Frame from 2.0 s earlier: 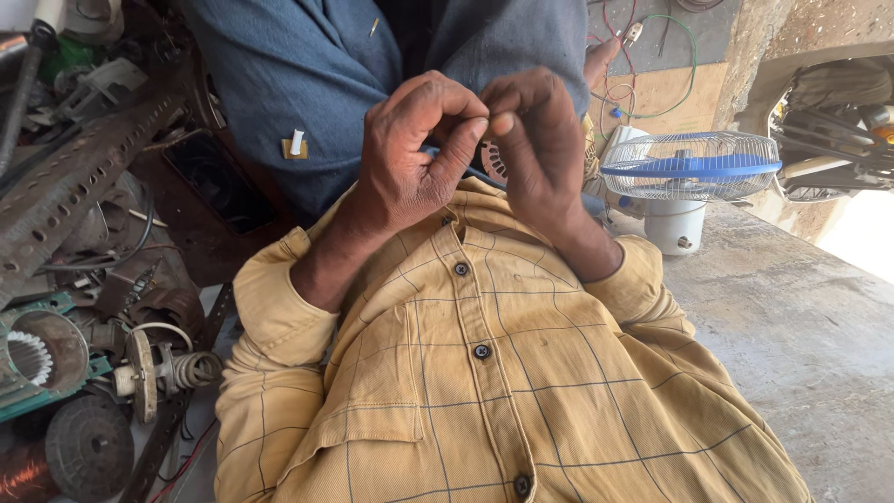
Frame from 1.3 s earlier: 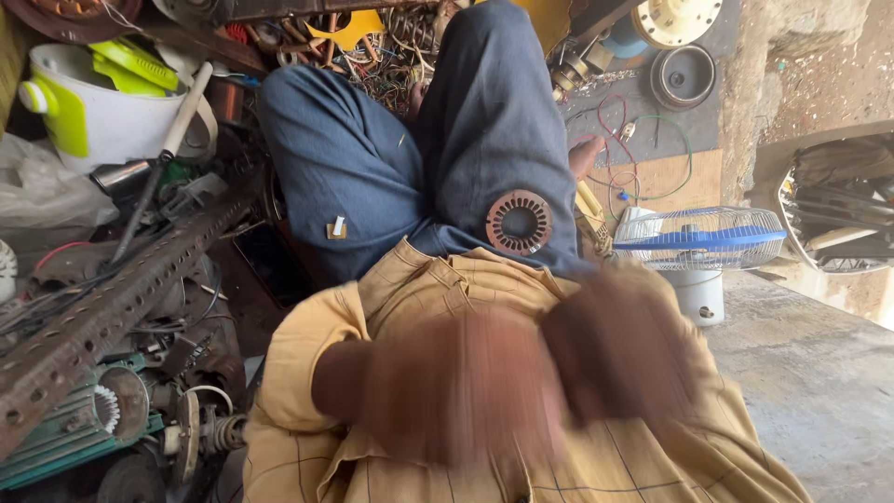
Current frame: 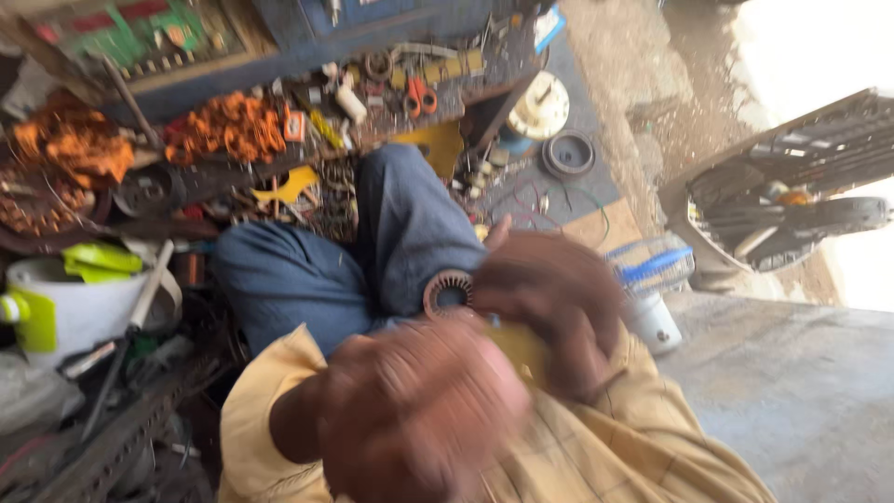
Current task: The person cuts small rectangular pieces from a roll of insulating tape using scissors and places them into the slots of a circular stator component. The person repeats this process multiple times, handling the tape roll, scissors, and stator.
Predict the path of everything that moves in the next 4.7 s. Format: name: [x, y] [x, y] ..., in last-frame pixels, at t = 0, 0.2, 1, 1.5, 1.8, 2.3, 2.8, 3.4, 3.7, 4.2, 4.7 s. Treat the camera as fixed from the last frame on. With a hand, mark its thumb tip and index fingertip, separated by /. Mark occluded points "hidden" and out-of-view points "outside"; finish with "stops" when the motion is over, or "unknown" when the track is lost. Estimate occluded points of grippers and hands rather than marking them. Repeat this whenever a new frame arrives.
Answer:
round slotted metal stator: [450, 295] [450, 295] [450, 295] [450, 295] [450, 295] [450, 295] [450, 295] [450, 272] [448, 260] [436, 257] [435, 257]
small olive-yellow insulation piece: [514, 349] [446, 273] [420, 272] [416, 286] [430, 284] [424, 289] [426, 286] [392, 281] [418, 270] stops
left hand: [487, 404]/[504, 391] [442, 305]/[437, 293] [408, 281]/[403, 268] [407, 290]/[403, 282] [426, 302]/[423, 288] [421, 299]/[415, 291] [421, 291]/[417, 272] [394, 284]/[387, 273] [416, 277]/[410, 269] [415, 268]/[410, 262] [410, 268]/[412, 261]
right hand: [523, 353]/[498, 332] [461, 276]/[457, 272] [433, 276]/[433, 269] [431, 285]/[429, 285] [444, 283]/[444, 279] [442, 298]/[437, 291] [437, 305]/[432, 278] [444, 292]/[443, 243] [477, 251]/[440, 229] [457, 261]/[436, 229] [453, 256]/[436, 229]

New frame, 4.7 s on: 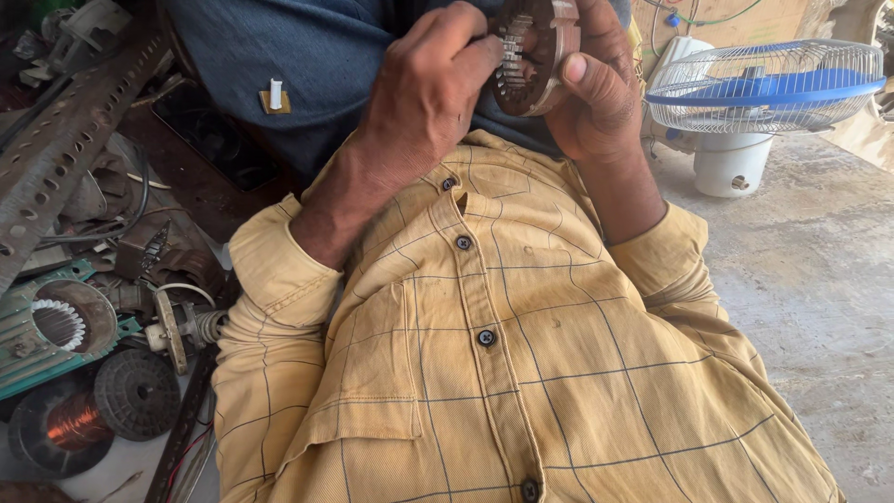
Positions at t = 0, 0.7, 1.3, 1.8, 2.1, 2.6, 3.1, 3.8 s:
round slotted metal stator: [535, 53] [535, 63] [529, 69] [537, 61] [543, 66] [533, 68] [541, 23] [535, 36]
small olive-yellow insulation piece: [495, 58] [487, 61] [491, 63] [496, 61] [499, 60] hidden hidden [544, 58]
left hand: [484, 56]/[494, 45] [486, 77]/[485, 35] [489, 60]/[486, 44] [494, 61]/[495, 40] [496, 64]/[492, 44] [495, 59]/[488, 51] [514, 113]/[504, 32] [508, 122]/[506, 68]
right hand: [573, 71]/outside [576, 89]/outside [572, 94]/[551, 0] [582, 75]/outside [587, 83]/outside [580, 85]/outside [582, 41]/outside [552, 69]/outside

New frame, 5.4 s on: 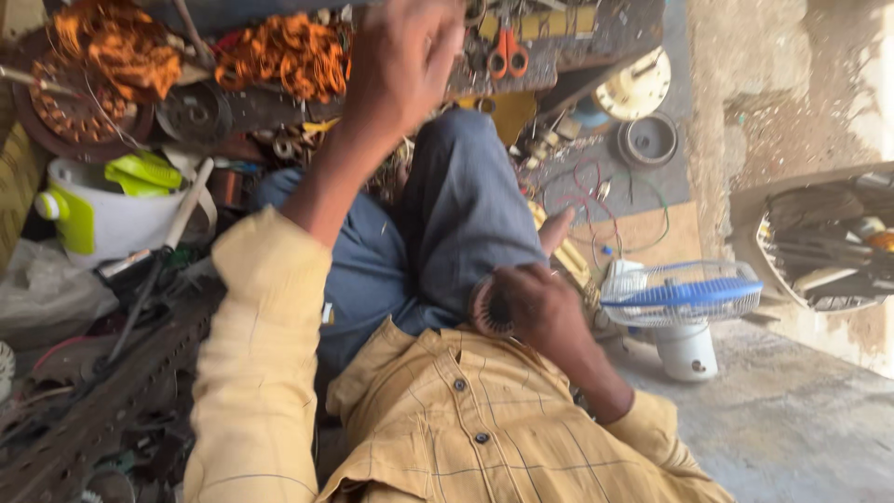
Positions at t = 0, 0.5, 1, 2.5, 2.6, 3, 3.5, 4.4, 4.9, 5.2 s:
small olive-yellow insulation piece: hidden hidden hidden [486, 253] [486, 252] [486, 252] [493, 292] hidden hidden hidden
right hand: [512, 294]/[498, 270] [520, 276]/[524, 251] [548, 240]/[549, 228] [496, 245]/[499, 238] [495, 243]/[500, 239] [500, 246]/[498, 243] [511, 288]/[502, 286] outside outside [549, 463]/[581, 454]

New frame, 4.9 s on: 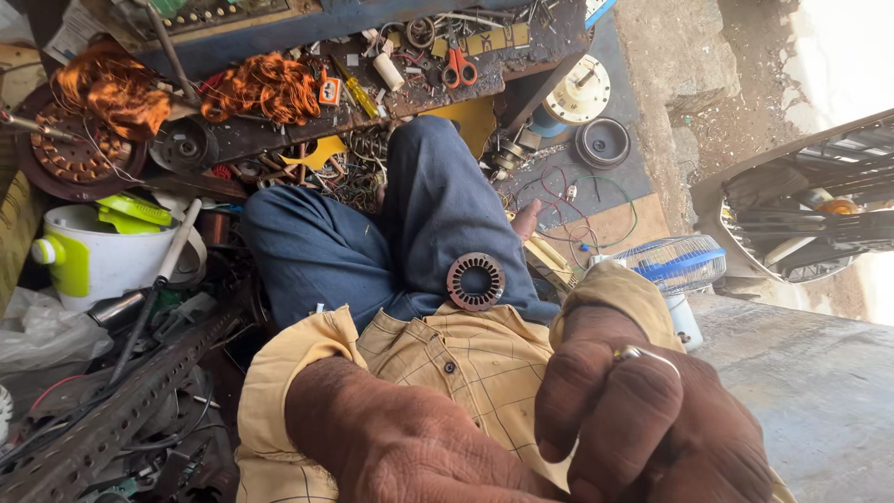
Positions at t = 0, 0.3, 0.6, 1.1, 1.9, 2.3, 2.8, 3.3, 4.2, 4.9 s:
small olive-yellow insulation piece: hidden hidden [451, 259] hidden hidden hidden [467, 261] hidden hidden [489, 294]
left hand: [493, 483]/outside [477, 421]/[516, 423] [444, 258]/[444, 253] [450, 281]/[449, 274] [459, 276]/[457, 271] [456, 269]/[452, 269] [462, 273]/[460, 264] [530, 409]/[540, 407] outside [471, 300]/[467, 288]
right hand: [548, 451]/[576, 424] [499, 351]/[522, 333] [458, 270]/[463, 262] [462, 276]/[463, 277] [473, 276]/[467, 274] [472, 269]/[470, 270] [476, 261]/[477, 261] [573, 423]/[589, 379] [634, 430]/[611, 477] [511, 290]/[513, 285]

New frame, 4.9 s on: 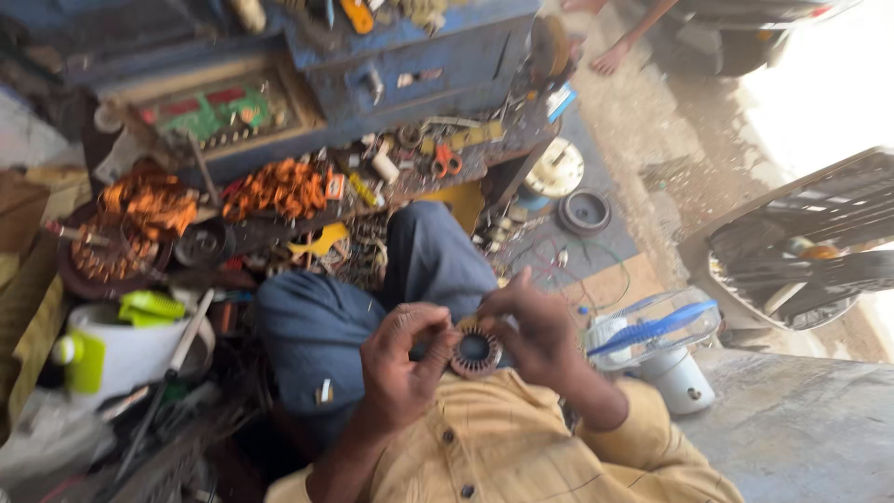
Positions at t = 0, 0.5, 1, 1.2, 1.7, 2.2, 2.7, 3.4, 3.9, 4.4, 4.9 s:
round slotted metal stator: [474, 349] [474, 349] [474, 349] [474, 349] [474, 349] [474, 349] [448, 325] [449, 307] [437, 302] [437, 298] [647, 49]
small olive-yellow insulation piece: [468, 326] [436, 315] [436, 312] [436, 312] [437, 312] [431, 309] [425, 307] [415, 318] [416, 319] [403, 297] [346, 381]
left hand: [451, 333]/[447, 321] [428, 321]/[425, 313] [429, 319]/[426, 315] [425, 318]/[420, 313] [436, 320]/[432, 315] [441, 328]/[439, 304] [422, 313]/[422, 299] [413, 322]/[410, 310] [416, 326]/[411, 313] [401, 301]/[395, 286] [208, 116]/[182, 92]
right hand: [490, 321]/[490, 315] [457, 314]/[453, 306] [444, 314]/[444, 303] [442, 315]/[441, 309] [451, 311]/[446, 302] [455, 325]/[449, 320] [458, 343]/[453, 296] [471, 309]/[459, 273] [472, 293]/[445, 274] [469, 293]/[440, 267] [669, 73]/[692, 8]

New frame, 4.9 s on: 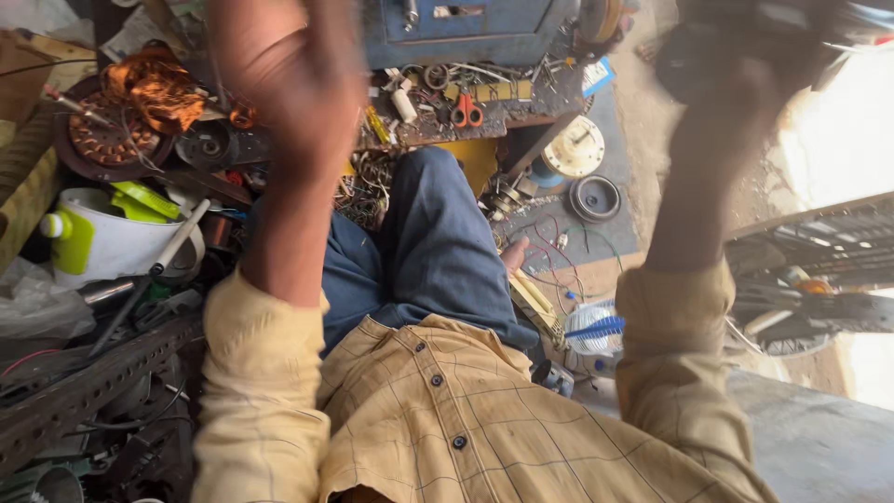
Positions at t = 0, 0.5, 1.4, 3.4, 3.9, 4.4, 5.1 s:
round slotted metal stator: [740, 42] [742, 304] [475, 264] [471, 285] [471, 285] hidden hidden
small olive-yellow insulation piece: [364, 320] [229, 466] hidden [414, 244] [418, 217] [421, 221] [421, 224]
orange-handled scissors: [465, 109] [465, 109] [465, 109] hidden [441, 240] [432, 253] [432, 262]
left hand: [294, 8]/outside [241, 435]/[196, 420] [435, 273]/[434, 277] [409, 240]/[397, 223] [413, 215]/[399, 199] [420, 217]/[404, 201] [422, 222]/[404, 207]
right hand: [751, 74]/[789, 13] [663, 227]/[735, 174] [519, 250]/[502, 229] unknown

